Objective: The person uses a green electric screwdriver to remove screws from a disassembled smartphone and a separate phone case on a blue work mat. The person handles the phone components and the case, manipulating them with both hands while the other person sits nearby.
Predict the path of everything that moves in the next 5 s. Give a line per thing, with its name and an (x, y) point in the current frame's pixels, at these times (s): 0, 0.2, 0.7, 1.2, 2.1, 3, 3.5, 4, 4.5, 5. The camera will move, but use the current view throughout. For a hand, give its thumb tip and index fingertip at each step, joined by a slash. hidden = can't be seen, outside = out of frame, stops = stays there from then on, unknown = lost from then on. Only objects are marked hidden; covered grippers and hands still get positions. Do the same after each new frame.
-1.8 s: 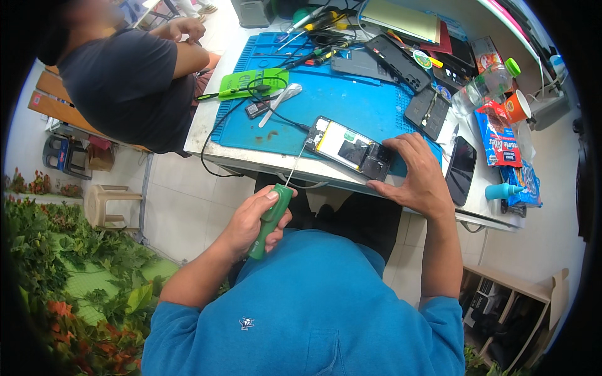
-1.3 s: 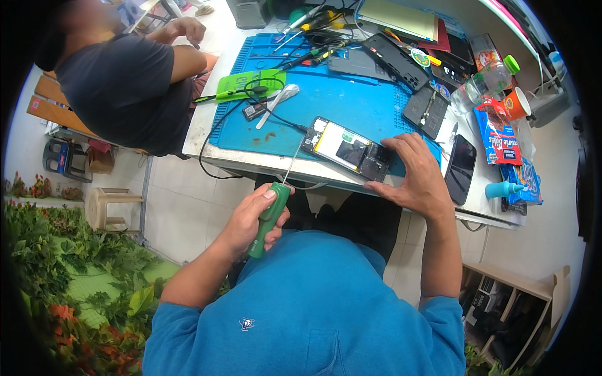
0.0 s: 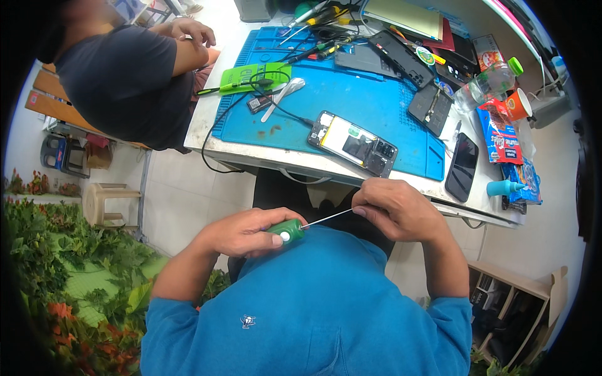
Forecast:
green electric screwdriver: (286, 232) (287, 238) (271, 206) (270, 202) (271, 198) (274, 192) (273, 188) (273, 186) (278, 184) (264, 186)
left hand: (281, 245)/(303, 226) (283, 248)/(304, 233) (270, 187)/(293, 194) (270, 180)/(293, 190) (274, 177)/(292, 185) (277, 170)/(293, 179) (276, 166)/(288, 176) (277, 164)/(286, 177) (280, 163)/(281, 176) (267, 164)/(269, 173)
right hand: (359, 214)/(360, 209) (366, 221)/(365, 218) (353, 219)/(373, 218) (369, 180)/(393, 139) (370, 180)/(394, 141) (369, 180)/(393, 142) stops

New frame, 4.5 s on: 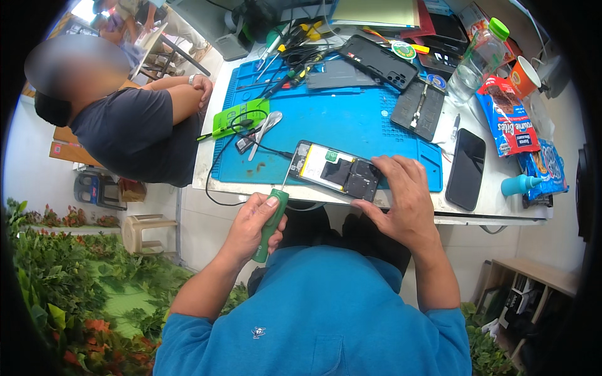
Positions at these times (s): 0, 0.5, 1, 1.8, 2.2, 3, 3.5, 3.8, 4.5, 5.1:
green electric screwdriver: (273, 214) (261, 217) (265, 215) (254, 189) (252, 187) (255, 182) (259, 181) (259, 180) (258, 181) (257, 185)
left hand: (271, 196)/(277, 207) (260, 199)/(266, 204) (265, 199)/(270, 205) (265, 190)/(255, 182) (264, 189)/(253, 182) (266, 186)/(256, 175) (272, 185)/(260, 175) (270, 184)/(258, 173) (267, 184)/(255, 173) unknown

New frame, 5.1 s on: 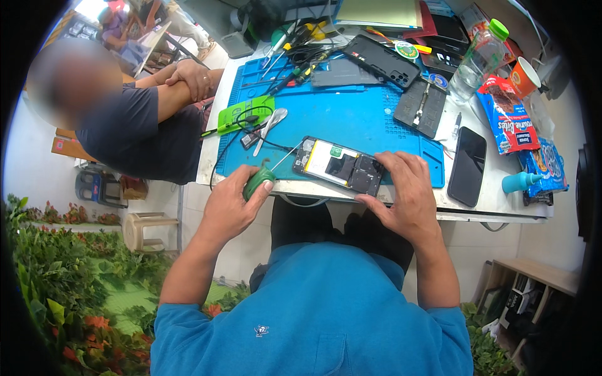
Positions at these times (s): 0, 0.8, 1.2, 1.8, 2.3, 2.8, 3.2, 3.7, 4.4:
green electric screwdriver: (262, 181) (261, 186) (271, 178) (270, 174) (283, 179) (293, 178) (297, 178) (304, 180) (292, 179)

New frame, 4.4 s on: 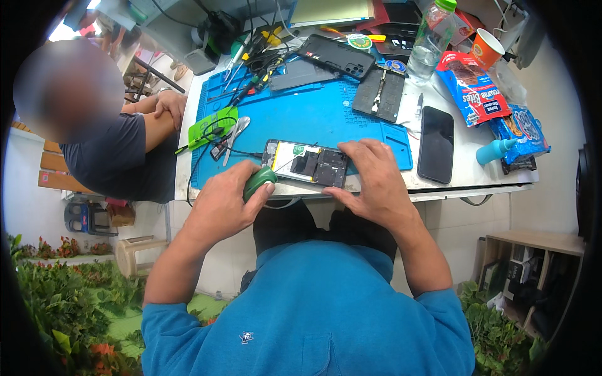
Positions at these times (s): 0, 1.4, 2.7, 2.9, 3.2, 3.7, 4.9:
green electric screwdriver: (261, 182) (259, 177) (236, 180) (240, 177) (238, 181) (233, 182) (269, 249)
left hand: (270, 187)/(258, 176) (267, 183)/(254, 173) (244, 182)/(231, 175) (247, 179)/(234, 172) (243, 182)/(232, 174) (240, 184)/(229, 176) (262, 265)/(288, 233)
right hand: (330, 191)/(342, 146) (334, 189)/(342, 145) (334, 190)/(343, 145) (334, 190)/(343, 146) (335, 190)/(344, 145) (337, 190)/(346, 145) (326, 268)/(333, 268)

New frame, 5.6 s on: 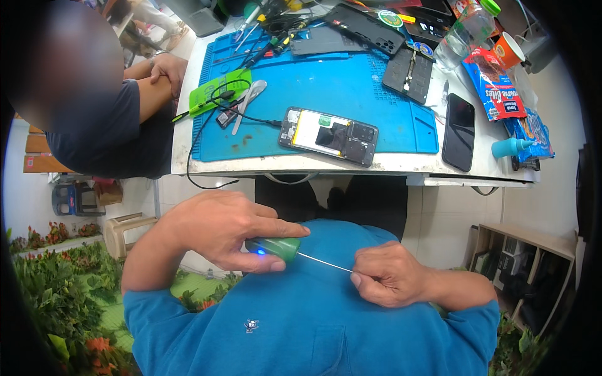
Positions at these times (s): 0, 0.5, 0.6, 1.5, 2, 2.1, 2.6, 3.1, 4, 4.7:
green electric screwdriver: (278, 248) (298, 226) (300, 233) (272, 182) (271, 134) (273, 133) (282, 140) (285, 128) (280, 107) (281, 105)
left hand: (275, 269)/(306, 231) (308, 246)/(314, 214) (309, 247)/(313, 224) (279, 192)/(279, 157) (276, 145)/(270, 122) (278, 142)/(273, 122) (285, 150)/(281, 131) (287, 140)/(288, 118) (277, 120)/(289, 97) (278, 120)/(290, 98)
right hand: (354, 279)/(364, 282) (375, 232)/(384, 233) (380, 235)/(392, 237) (432, 153)/(431, 146) (431, 144)/(427, 136) (432, 145)/(428, 137) (370, 171)/(390, 129) (357, 174)/(377, 131) stops

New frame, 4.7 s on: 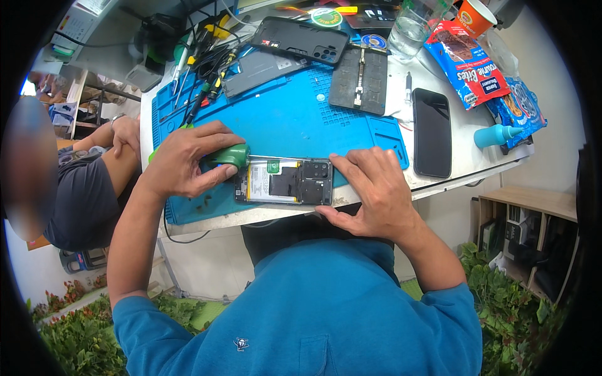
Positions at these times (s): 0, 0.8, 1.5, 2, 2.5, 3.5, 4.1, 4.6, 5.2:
green electric screwdriver: (229, 156) (237, 154) (241, 153) (234, 157) (232, 164) (231, 199) (217, 200) (210, 203) (200, 202)
left hand: (229, 174)/(237, 144) (237, 172)/(246, 144) (243, 170)/(250, 144) (237, 173)/(244, 146) (237, 179)/(240, 153) (239, 209)/(228, 187) (225, 208)/(213, 189) (219, 210)/(207, 192) (208, 208)/(196, 189)
right hand: (322, 211)/(336, 160) (321, 210)/(336, 161) (322, 209)/(336, 161) (322, 209)/(336, 160) (324, 207)/(338, 158) (322, 203)/(335, 158) (322, 204)/(335, 157) (322, 204)/(337, 156) (296, 205)/(292, 156)

